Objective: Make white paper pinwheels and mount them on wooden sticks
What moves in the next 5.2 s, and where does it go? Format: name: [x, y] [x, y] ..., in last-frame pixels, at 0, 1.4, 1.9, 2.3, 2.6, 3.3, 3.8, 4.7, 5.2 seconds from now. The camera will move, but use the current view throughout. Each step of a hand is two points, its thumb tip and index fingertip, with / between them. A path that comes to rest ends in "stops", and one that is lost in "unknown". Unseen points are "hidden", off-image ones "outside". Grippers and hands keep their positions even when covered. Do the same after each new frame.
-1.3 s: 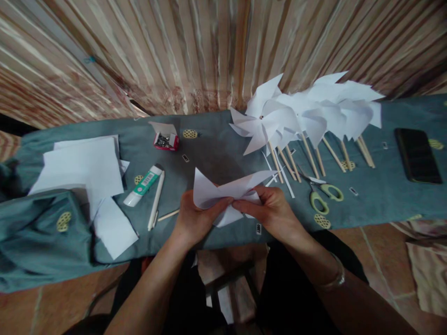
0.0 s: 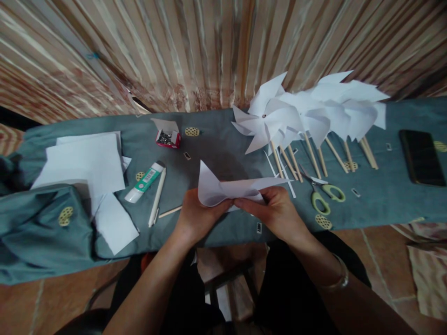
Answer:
white paper pinwheel: [233, 192] [233, 192] [238, 193] [256, 231] [261, 235] [272, 237] [278, 235] [272, 224] [251, 193]
wooden stick: [172, 211] [172, 211] [172, 211] [207, 196] [210, 196] [240, 209] [249, 212] [262, 205] [241, 242]
left hand: [232, 200]/[225, 194] [234, 199]/[229, 188] [230, 209]/[224, 185] [212, 198]/[214, 193] [216, 195]/[220, 196] [239, 215]/[234, 215] [249, 223]/[239, 218] [250, 222]/[240, 222] [240, 229]/[235, 223]
right hand: [234, 202]/[233, 203] [234, 205]/[231, 196] [243, 200]/[241, 194] [270, 225]/[255, 225] [281, 230]/[258, 229] [275, 224]/[268, 219] [281, 222]/[275, 217] [278, 217]/[275, 214] [260, 198]/[257, 194]

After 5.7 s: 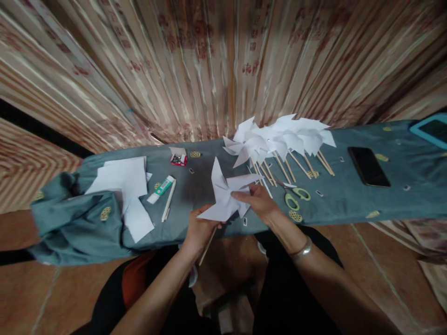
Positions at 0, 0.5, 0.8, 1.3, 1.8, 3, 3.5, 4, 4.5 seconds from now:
white paper pinwheel: [228, 194] [216, 220] stops
wooden stick: [209, 243] [210, 283] [216, 281] [221, 277] [223, 276] [224, 271] stops
left hand: [226, 218]/[222, 215] [220, 250]/[218, 242] [226, 251]/[220, 244] [224, 245]/[222, 240] [224, 247]/[227, 242] [227, 248]/[229, 245] [226, 245]/[230, 242] stops
right hand: [231, 195]/[232, 193] [218, 221]/[223, 218] [221, 223]/[226, 220] [223, 221]/[226, 213] [224, 220]/[227, 214] stops

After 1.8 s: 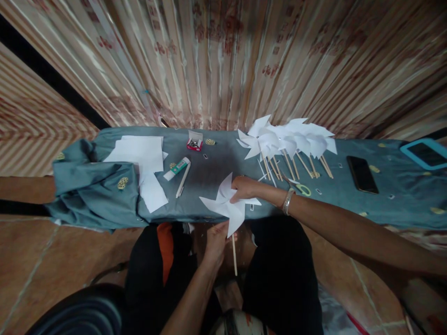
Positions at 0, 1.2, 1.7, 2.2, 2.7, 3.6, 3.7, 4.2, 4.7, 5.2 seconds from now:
left hand: [235, 222]/[235, 221] [237, 224]/[236, 224] [236, 221]/[238, 221] [236, 222]/[238, 222] [238, 224]/[240, 224] [242, 224]/[241, 232] [242, 224]/[241, 232] [243, 235]/[239, 236] [242, 238]/[240, 238] [244, 238]/[246, 235]

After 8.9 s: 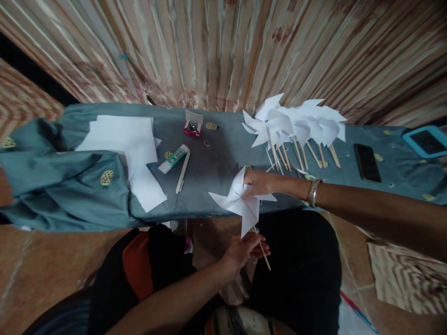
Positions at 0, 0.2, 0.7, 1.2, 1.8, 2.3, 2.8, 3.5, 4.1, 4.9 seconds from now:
white paper pinwheel: [240, 198] [240, 199] [240, 197] [241, 163] [239, 127] [252, 125] [252, 121] [265, 142] [247, 176] [244, 180]
wooden stick: [258, 238] [260, 238] [258, 238] [251, 205] [247, 166] [254, 163] [249, 162] [257, 182] [252, 216] [253, 218]
left hand: [265, 234]/[265, 241] [266, 232]/[265, 240] [264, 234]/[265, 240] [260, 202]/[260, 208] [255, 162]/[254, 168] [259, 160]/[259, 166] [255, 167]/[253, 169] [265, 186]/[260, 190] [259, 218]/[256, 221] [261, 219]/[258, 225]
right hand: [244, 199]/[244, 196] [244, 199]/[243, 197] [243, 198]/[250, 197] [255, 152]/[249, 160] [262, 147]/[252, 152] [253, 150]/[249, 154] [278, 139]/[268, 137] [270, 142]/[266, 144] [249, 177]/[251, 180] [246, 180]/[254, 178]

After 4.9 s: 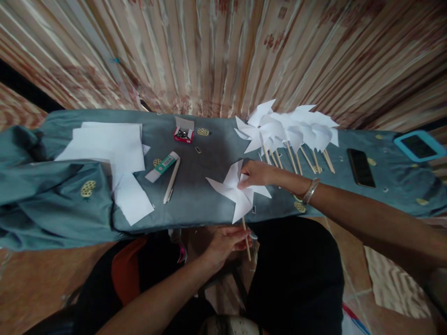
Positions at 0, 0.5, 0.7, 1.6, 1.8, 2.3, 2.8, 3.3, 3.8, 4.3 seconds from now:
white paper pinwheel: [236, 188] [236, 187] [235, 188] [236, 187] [237, 179] [237, 130] [247, 124] [240, 123] [239, 126] [253, 131]
wooden stick: [245, 230] [246, 227] [246, 226] [247, 227] [244, 221] [235, 175] [241, 163] [240, 160] [241, 163] [247, 168]
left hand: [253, 232]/[251, 236] [254, 231]/[253, 236] [254, 231]/[253, 236] [255, 231]/[253, 234] [252, 227]/[251, 230] [242, 180]/[240, 183] [246, 170]/[246, 172] [245, 168]/[246, 170] [245, 170]/[247, 170] [253, 175]/[252, 176]
right hand: [239, 188]/[248, 186] [238, 189]/[245, 186] [238, 188]/[244, 186] [237, 189]/[244, 187] [239, 180]/[244, 180] [280, 128]/[270, 130] [272, 138]/[269, 145] [258, 144]/[256, 150] [265, 143]/[261, 153] [282, 133]/[275, 136]

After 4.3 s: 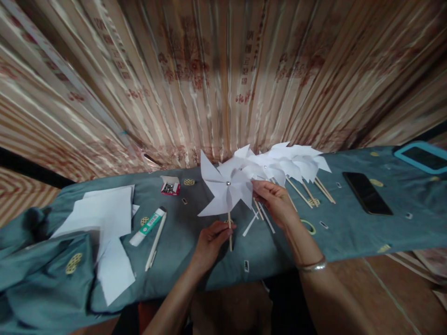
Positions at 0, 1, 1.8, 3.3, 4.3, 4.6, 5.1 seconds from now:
right hand: [252, 186]/[250, 185] [240, 201]/[240, 198] [250, 189]/[247, 188] [236, 203]/[235, 203] [255, 186]/[255, 189] [252, 191]/[251, 193] [247, 196]/[246, 199]

